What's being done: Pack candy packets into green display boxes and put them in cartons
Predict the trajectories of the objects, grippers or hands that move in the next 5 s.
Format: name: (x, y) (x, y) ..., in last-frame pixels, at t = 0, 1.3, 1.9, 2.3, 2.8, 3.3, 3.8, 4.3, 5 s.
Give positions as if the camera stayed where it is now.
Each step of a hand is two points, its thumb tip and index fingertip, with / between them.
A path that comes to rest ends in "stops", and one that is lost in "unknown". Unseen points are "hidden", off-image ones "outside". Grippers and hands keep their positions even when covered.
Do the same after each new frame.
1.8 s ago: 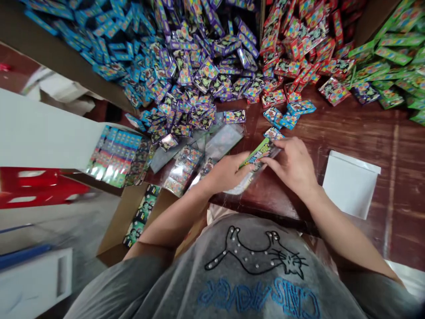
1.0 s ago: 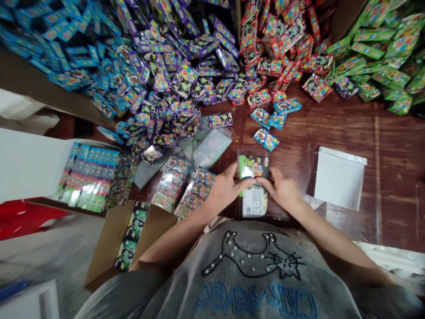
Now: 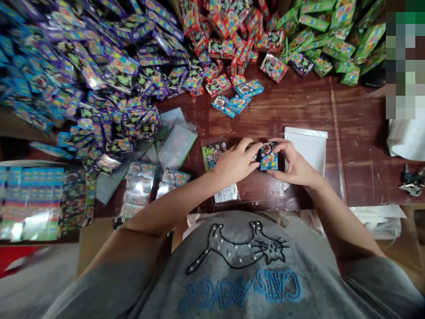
clear sleeve with green and black printed card: (220, 172) (220, 172) (219, 174) (226, 162) (235, 163) (237, 164) (236, 159) stops
purple candy packet: (267, 149) (257, 156) (273, 155) (278, 166) (260, 170) hidden hidden hidden hidden
blue candy packet: (269, 161) (259, 169) (272, 171) (277, 178) (268, 173) (264, 165) hidden hidden hidden
red candy packet: (218, 85) (218, 85) (218, 85) (218, 85) (218, 85) (218, 85) (220, 82) (221, 85) (278, 157)
green candy packet: hidden hidden hidden hidden hidden hidden hidden (350, 61) (302, 169)
left hand: (256, 164)/(259, 145) (244, 170)/(255, 141) (214, 186)/(239, 181) (230, 176)/(235, 148) (235, 179)/(243, 152) (241, 182)/(243, 151) (220, 88)/(218, 75) (217, 96)/(216, 79) (277, 158)/(288, 160)
right hand: (269, 173)/(271, 153) (258, 181)/(260, 140) (263, 175)/(271, 138) (268, 179)/(279, 155) (257, 185)/(260, 154) (260, 183)/(264, 163) (328, 62)/(353, 48) (342, 68)/(349, 61) (298, 179)/(295, 150)

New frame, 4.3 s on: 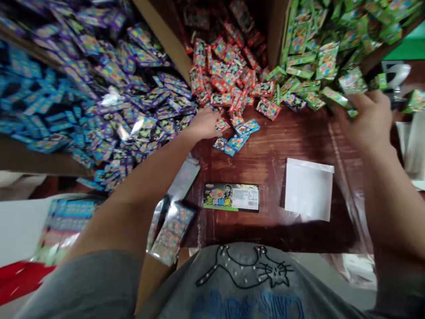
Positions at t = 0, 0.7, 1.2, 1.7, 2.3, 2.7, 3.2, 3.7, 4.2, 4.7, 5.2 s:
clear sleeve with green and black printed card: (231, 197) (231, 197) (231, 197) (231, 197) (232, 202) (233, 205) (241, 203) (248, 196) (254, 199) (249, 210) (243, 216)
red candy packet: (222, 125) (274, 195) (282, 199) (279, 200) (265, 205) (257, 206) hidden hidden hidden hidden hidden
green candy packet: (339, 100) (302, 206) (297, 202) (294, 203) (278, 211) (268, 208) (268, 201) (271, 191) (275, 191) hidden hidden
left hand: (219, 134)/(218, 120) (272, 197)/(285, 197) (275, 214)/(290, 179) (256, 217)/(268, 176) (237, 212)/(244, 185) (238, 216)/(248, 189) (242, 213)/(251, 187) (248, 205)/(250, 180) (256, 207)/(256, 179) (251, 200)/(243, 175) (237, 187)/(235, 174)
right hand: (331, 107)/(339, 99) (299, 217)/(293, 185) (293, 214)/(293, 178) (281, 216)/(284, 182) (265, 218)/(268, 193) (263, 227)/(260, 190) (273, 213)/(266, 191) (274, 205)/(266, 184) (275, 183)/(266, 182) (265, 195)/(265, 184) (258, 198)/(257, 187)

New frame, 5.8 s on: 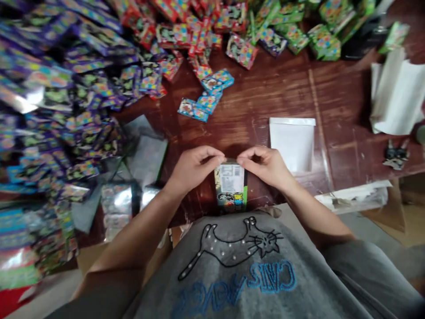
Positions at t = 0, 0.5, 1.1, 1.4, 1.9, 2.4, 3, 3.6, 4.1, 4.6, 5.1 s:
clear sleeve with green and black printed card: (230, 186) (236, 186) (238, 168) (238, 168) (238, 168) (238, 168) (233, 162) (231, 184) (226, 183) (239, 174) (228, 199)
white sticker sheet: (292, 144) (292, 144) (282, 125) (289, 149) (283, 149) (281, 140) (286, 136) stops
left hand: (225, 158)/(225, 159) (231, 165)/(229, 165) (301, 145)/(294, 120) (281, 132)/(280, 125) (276, 113)/(271, 115) (283, 145)/(287, 140) (231, 137)/(233, 123) (226, 158)/(233, 156) (227, 160)/(216, 152) (226, 182)/(220, 172) (222, 190)/(220, 163)
right hand: (238, 160)/(239, 162) (252, 167)/(247, 162) (289, 139)/(293, 131) (311, 140)/(325, 111) (308, 120)/(306, 134) (299, 122)/(297, 114) (306, 135)/(308, 111) (234, 160)/(223, 130) (246, 161)/(247, 121) (247, 158)/(283, 121) (236, 181)/(250, 135)

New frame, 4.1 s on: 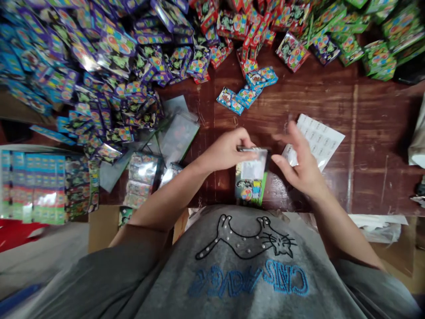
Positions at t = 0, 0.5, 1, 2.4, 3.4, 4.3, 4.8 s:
clear sleeve with green and black printed card: (251, 177) (269, 172) (252, 194) (250, 202) (158, 196) (171, 186) (164, 187)
second clear sleeve with printed card: hidden hidden hidden hidden (160, 147) (189, 140) (246, 196)
left hand: (254, 156)/(245, 146) (249, 177)/(244, 166) (245, 183)/(249, 157) (250, 178)/(245, 172) (162, 225)/(117, 210) (160, 204)/(153, 194) (235, 208)/(236, 181)
right hand: (275, 161)/(290, 122) (276, 158)/(323, 130) (259, 178)/(288, 137) (277, 174)/(279, 148) (186, 161)/(195, 157) (209, 162)/(197, 141) (261, 213)/(248, 201)

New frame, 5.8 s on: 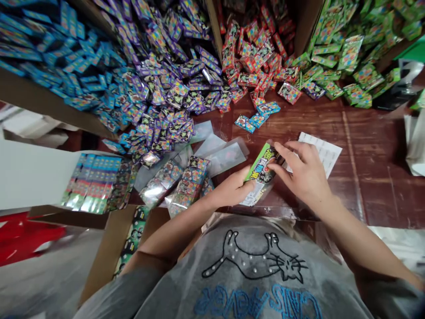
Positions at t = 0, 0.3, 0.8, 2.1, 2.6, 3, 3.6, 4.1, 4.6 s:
second clear sleeve with printed card: (262, 174) (249, 174) (243, 170) (247, 176) (249, 179) (251, 173) (254, 182) (252, 193) (254, 168)
left hand: (258, 182)/(267, 171) (258, 170)/(256, 172) (252, 166)/(251, 165) (257, 174)/(255, 171) (237, 182)/(275, 177) (249, 189)/(270, 180) (261, 208)/(266, 194) (261, 200)/(266, 186) (250, 166)/(243, 156)
right hand: (271, 166)/(272, 147) (260, 163)/(255, 150) (258, 158)/(257, 149) (274, 165)/(272, 167) (277, 155)/(269, 155) (272, 163)/(275, 161) (269, 183)/(271, 177) (275, 188)/(275, 189) (256, 159)/(261, 164)

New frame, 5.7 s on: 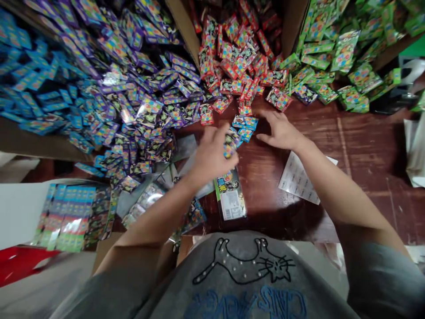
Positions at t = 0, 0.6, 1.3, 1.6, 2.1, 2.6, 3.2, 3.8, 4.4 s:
second clear sleeve with printed card: (230, 193) (230, 193) (230, 193) (230, 193) (230, 193) (230, 193) (230, 193) (231, 190) (243, 190)
purple candy packet: (230, 144) (251, 169) (251, 169) (251, 169) (251, 169) (251, 169) (258, 196) (259, 201) (298, 191)
blue candy packet: (246, 122) (270, 167) (267, 172) (267, 172) (267, 172) (267, 172) (263, 191) (269, 197) (305, 193)
red candy packet: (207, 113) (207, 113) (212, 117) (281, 160) (286, 171) (285, 220) (284, 217) hidden hidden
green candy packet: (325, 94) (325, 94) (326, 100) (335, 151) (331, 177) (317, 201) (301, 227) (304, 224) (304, 224)
left hand: (231, 153)/(229, 125) (247, 154)/(236, 134) (217, 134)/(210, 99) (277, 174)/(277, 142) (281, 188)/(287, 158) (277, 236)/(290, 205) (261, 202)/(281, 185) (224, 208)/(249, 208) (248, 203)/(260, 177)
right hand: (257, 138)/(256, 113) (269, 174)/(278, 156) (319, 111)/(338, 97) (345, 161)/(332, 156) (326, 189)/(330, 162) unknown

